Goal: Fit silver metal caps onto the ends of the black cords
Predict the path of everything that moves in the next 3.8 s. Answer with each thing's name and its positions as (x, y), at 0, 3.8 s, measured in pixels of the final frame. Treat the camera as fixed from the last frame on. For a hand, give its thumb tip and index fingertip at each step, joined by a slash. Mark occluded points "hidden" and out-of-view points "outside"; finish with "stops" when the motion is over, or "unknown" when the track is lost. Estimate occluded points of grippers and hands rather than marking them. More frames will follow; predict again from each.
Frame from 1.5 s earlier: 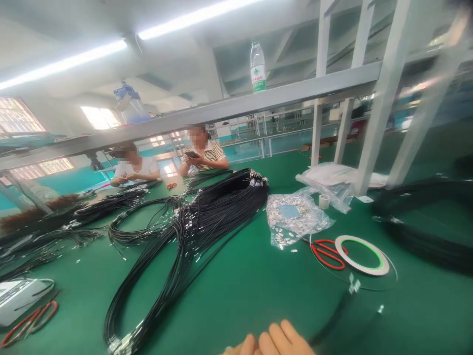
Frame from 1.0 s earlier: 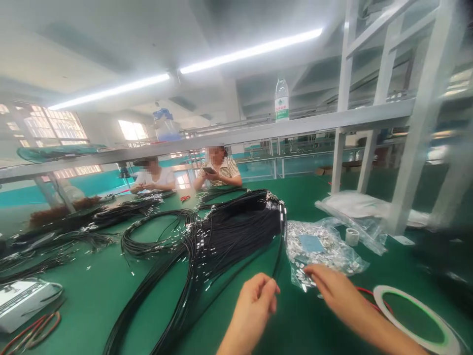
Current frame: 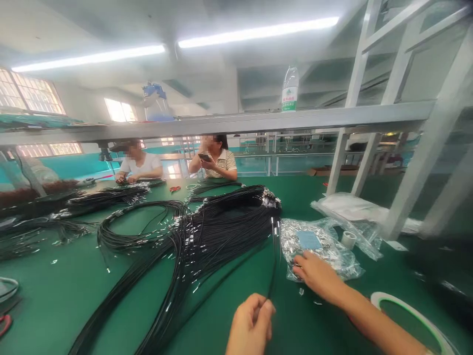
bunch of black cords: (273, 276) (302, 321)
left hand: (273, 298)/(273, 314) (294, 324)/(291, 346)
right hand: (299, 265)/(296, 267) (318, 283)/(311, 300)

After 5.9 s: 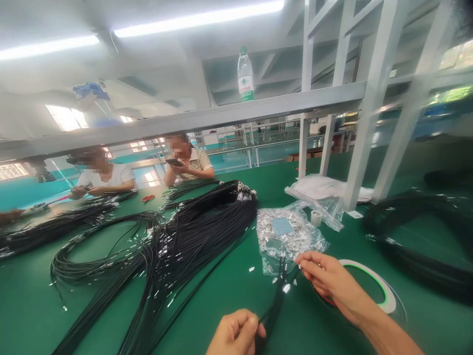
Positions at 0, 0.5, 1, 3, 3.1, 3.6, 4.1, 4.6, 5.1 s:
black cord: (275, 300) (258, 319) (231, 299) (213, 310) stops
black cord: hidden hidden hidden (283, 314) (281, 315) (278, 313) (274, 307) (268, 303) (269, 307)
handful of silver metal caps: hidden hidden (298, 303) (325, 269) (325, 269) hidden hidden hidden hidden
left hand: (262, 313)/(263, 338) (263, 313)/(264, 331) (242, 296)/(248, 309) unknown
right hand: (298, 256)/(297, 264) (273, 299)/(270, 304) (282, 279)/(279, 291) (314, 247)/(309, 252) (314, 246)/(310, 252) (309, 248)/(308, 257) (305, 252)/(305, 260) (303, 254)/(303, 261) (303, 256)/(300, 261)

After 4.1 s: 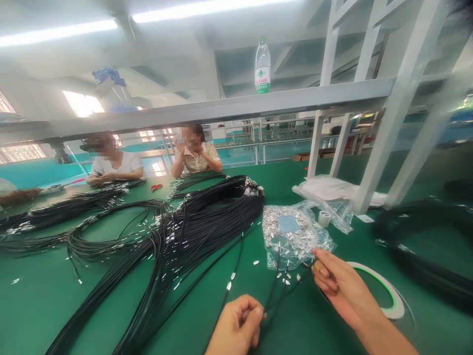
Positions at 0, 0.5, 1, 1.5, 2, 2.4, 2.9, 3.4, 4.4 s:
black cord: (279, 299) (273, 295) (274, 299) (272, 296) (273, 291) (276, 293) (278, 295) (276, 297) (231, 250)
handful of silver metal caps: hidden hidden hidden hidden (331, 277) (336, 274) (337, 275) (332, 280) (323, 291)
left hand: (268, 303)/(264, 321) (263, 301)/(263, 322) (264, 308)/(264, 329) (266, 306)/(269, 318) (267, 300)/(266, 315) (268, 301)/(267, 317) (270, 302)/(268, 319) (267, 303)/(267, 320) (229, 281)/(226, 271)
right hand: (314, 249)/(312, 258) (312, 251)/(310, 258) (312, 253)/(307, 258) (289, 271)/(284, 280) (315, 252)/(310, 256) (317, 250)/(313, 254) (319, 251)/(316, 254) (311, 260)/(310, 266) (306, 270)/(305, 264)

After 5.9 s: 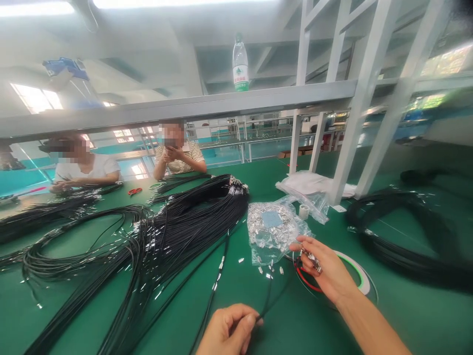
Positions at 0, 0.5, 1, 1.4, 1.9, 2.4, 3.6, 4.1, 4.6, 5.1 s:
black cord: (275, 300) (273, 300) (258, 293) (249, 283) (261, 293) (275, 308) (230, 273) (211, 267) hidden hidden
black cord: (268, 294) (268, 294) (268, 294) (268, 294) (268, 294) (268, 294) (268, 294) (268, 294) (268, 294) (246, 289)
handful of silver metal caps: (314, 261) (307, 265) (284, 288) (295, 282) (308, 274) (312, 265) (293, 287) (299, 285) (301, 280) (301, 274)
left hand: (259, 310)/(262, 329) (259, 309)/(262, 328) (251, 300)/(253, 315) (243, 292)/(246, 306) (255, 305)/(254, 320) (267, 320)/(261, 333) (231, 285)/(232, 294) (215, 281)/(216, 278) (257, 333)/(257, 330) (251, 300)/(254, 307)
right hand: (301, 242)/(299, 240) (293, 245)/(292, 245) (272, 259)/(265, 260) (280, 264)/(279, 259) (290, 256)/(291, 250) (300, 242)/(302, 247) (276, 256)/(272, 262) (281, 258)/(280, 264) (287, 260)/(287, 256) (286, 248)/(283, 253)

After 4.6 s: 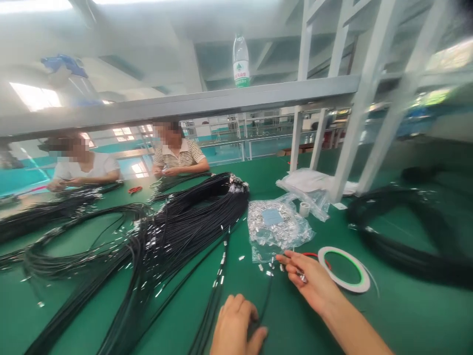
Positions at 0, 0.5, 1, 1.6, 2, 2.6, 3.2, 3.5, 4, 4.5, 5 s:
black cord: (265, 306) (253, 285) (271, 300) (263, 296) (262, 296) (255, 291) (256, 293) (258, 294) (262, 296) (263, 298) (267, 302)
handful of silver metal caps: (302, 277) (303, 272) (304, 272) (302, 279) (294, 288) (282, 300) (296, 276) (297, 274) (303, 273) (300, 282) (306, 273)
left hand: (258, 330)/(259, 327) (253, 297)/(256, 304) (261, 309)/(267, 326) (256, 303)/(261, 319) (256, 302)/(260, 317) (252, 296)/(255, 309) (253, 298)/(255, 311) (256, 300)/(257, 314) (258, 304)/(259, 318) (259, 306)/(261, 318) (260, 309)/(264, 324)
right hand: (288, 257)/(288, 254) (287, 246)/(284, 250) (287, 246)/(285, 256) (281, 258)/(281, 267) (272, 265)/(266, 272) (265, 273)/(259, 280) (284, 253)/(277, 253) (283, 252)/(277, 254) (285, 253)/(290, 266) (277, 264)/(282, 270) (287, 251)/(286, 254)

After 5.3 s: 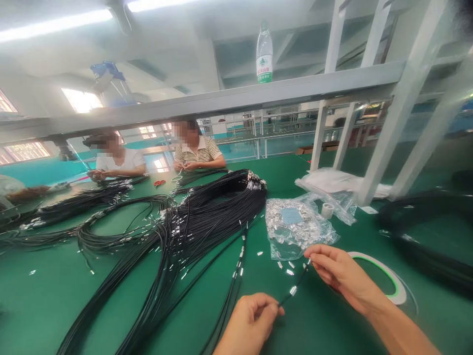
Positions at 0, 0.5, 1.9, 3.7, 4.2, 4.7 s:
bunch of black cords: hidden hidden (231, 332) (240, 329) (233, 330) (246, 321)
left hand: (281, 305)/(285, 318) (279, 301)/(279, 301) outside unknown
right hand: (307, 254)/(306, 258) (283, 279)/(279, 285) (277, 294)/(280, 300) (229, 347)/(224, 336) (226, 348)/(224, 338) (225, 354)/(223, 354)

